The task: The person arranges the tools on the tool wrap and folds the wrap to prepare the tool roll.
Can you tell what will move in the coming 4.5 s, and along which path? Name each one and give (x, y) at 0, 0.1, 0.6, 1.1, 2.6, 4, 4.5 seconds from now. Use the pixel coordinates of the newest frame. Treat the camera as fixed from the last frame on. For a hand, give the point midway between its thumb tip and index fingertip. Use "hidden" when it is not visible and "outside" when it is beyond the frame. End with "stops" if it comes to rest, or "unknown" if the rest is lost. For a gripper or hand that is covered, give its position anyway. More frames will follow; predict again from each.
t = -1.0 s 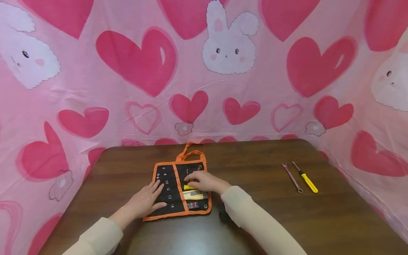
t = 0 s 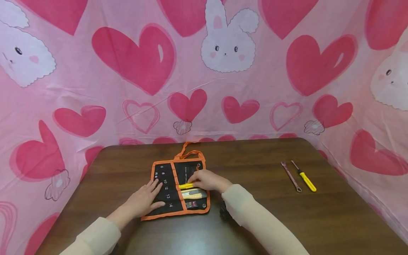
right hand: (188, 187) (188, 187) (188, 187) (193, 177) (261, 148) (289, 174) (291, 179)

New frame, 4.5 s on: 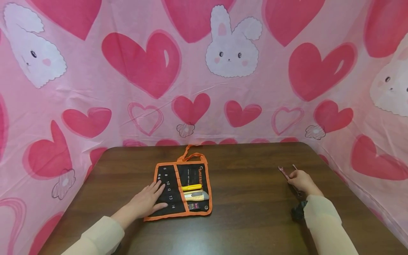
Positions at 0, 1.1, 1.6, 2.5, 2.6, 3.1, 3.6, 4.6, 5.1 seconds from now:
metal combination wrench: (289, 181) (279, 165) (268, 156) (244, 149) (242, 149) (228, 150) (216, 152) (199, 169) (197, 179)
right hand: (292, 183) (279, 167) (269, 157) (244, 152) (242, 152) (228, 152) (216, 154) (199, 171) (197, 180)

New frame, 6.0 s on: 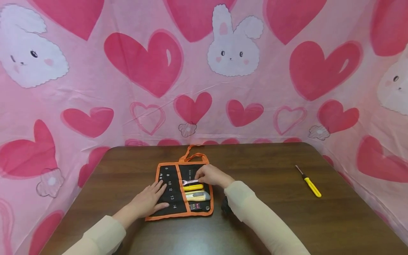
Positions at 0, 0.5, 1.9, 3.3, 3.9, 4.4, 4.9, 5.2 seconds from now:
metal combination wrench: (196, 181) (193, 182) (193, 183) (185, 182) stops
right hand: (196, 183) (189, 184) (206, 185) (191, 184) (194, 180) (202, 169) (220, 156) (233, 150)

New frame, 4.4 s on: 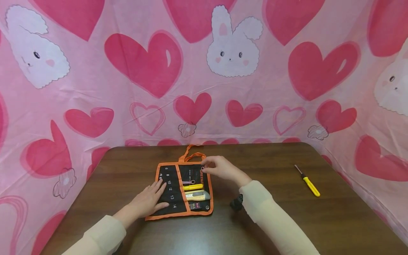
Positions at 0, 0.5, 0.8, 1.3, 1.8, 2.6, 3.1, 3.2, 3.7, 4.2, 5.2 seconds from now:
yellow-handled screwdriver with black collar: (307, 181) (307, 181) (307, 181) (307, 181) (307, 181) (307, 181) (307, 180) (307, 180) (307, 180) (304, 177) (280, 144)
right hand: (201, 169) (220, 156) (232, 150) (256, 146) (282, 153) (304, 169) (310, 179) (310, 180) (311, 183) (309, 179) (285, 147)

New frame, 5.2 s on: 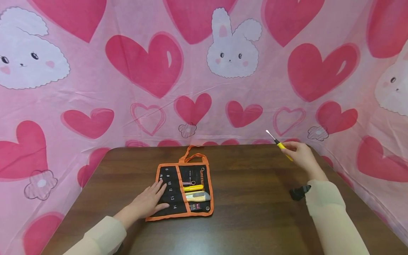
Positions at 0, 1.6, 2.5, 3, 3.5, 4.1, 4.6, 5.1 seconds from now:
yellow-handled screwdriver with black collar: (280, 145) (229, 138) (207, 150) (200, 160) (200, 169) (198, 173) (193, 174) (189, 175)
right hand: (285, 148) (231, 140) (209, 152) (202, 162) (201, 171) (199, 175) (193, 176) (189, 176)

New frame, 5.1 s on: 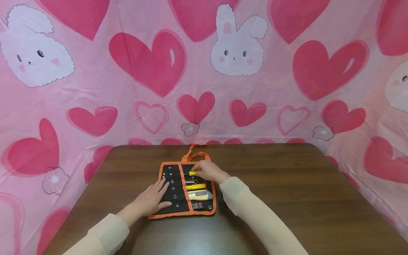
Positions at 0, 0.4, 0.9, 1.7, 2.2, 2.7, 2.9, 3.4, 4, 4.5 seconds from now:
right hand: (192, 175) (191, 176) (190, 176) (187, 175) (197, 177) (194, 176) (194, 177) (194, 175) (202, 178) (208, 201)

